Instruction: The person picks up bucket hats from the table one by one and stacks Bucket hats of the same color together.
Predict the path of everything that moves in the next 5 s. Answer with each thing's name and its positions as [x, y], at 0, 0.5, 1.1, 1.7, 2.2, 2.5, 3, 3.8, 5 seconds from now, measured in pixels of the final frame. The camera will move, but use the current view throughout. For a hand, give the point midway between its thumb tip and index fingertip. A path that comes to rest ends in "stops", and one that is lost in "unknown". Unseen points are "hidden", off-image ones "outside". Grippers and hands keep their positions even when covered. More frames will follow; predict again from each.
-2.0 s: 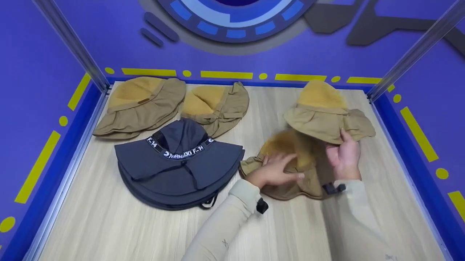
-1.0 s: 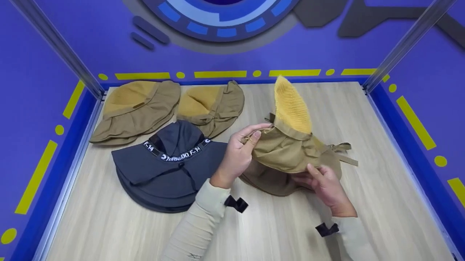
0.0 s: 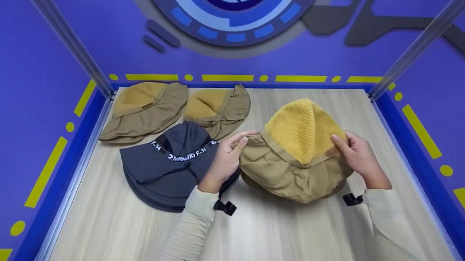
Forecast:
tan bucket hat with yellow knit crown: [217, 109] [217, 109] [217, 109] [217, 109] [217, 109] [217, 109] [219, 108] [236, 93] [274, 137]
left hand: [255, 138] [260, 153] [259, 157] [245, 137] [201, 111] [192, 114] [197, 113] [225, 93] [269, 118]
right hand: [335, 145] [336, 149] [326, 143] [285, 162] [285, 163] [285, 163] [285, 163] [285, 163] [290, 145]

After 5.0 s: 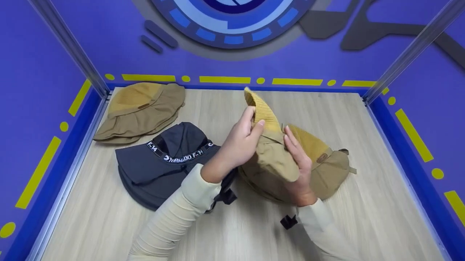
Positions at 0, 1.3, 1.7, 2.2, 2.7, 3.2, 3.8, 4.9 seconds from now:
tan bucket hat with yellow knit crown: [270, 139] [279, 143] [286, 154] [297, 159] stops
left hand: [266, 120] [229, 138] [240, 148] [255, 158] [255, 165] [257, 163] [254, 165] [107, 133]
right hand: [287, 147] [335, 149] [333, 152] [350, 156] [345, 160] [305, 151] [286, 162] [285, 162]

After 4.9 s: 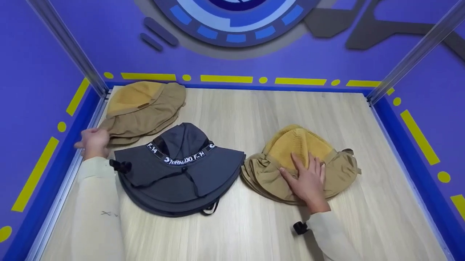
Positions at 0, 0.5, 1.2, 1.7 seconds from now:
left hand: [106, 134] [98, 137] [110, 115] unknown

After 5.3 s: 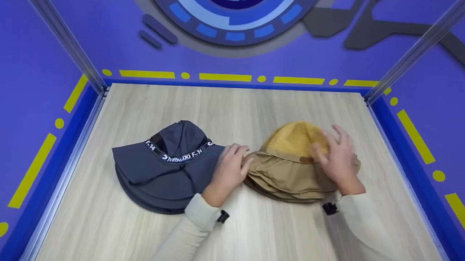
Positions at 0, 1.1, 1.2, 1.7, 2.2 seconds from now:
right hand: [315, 142] [285, 152] stops

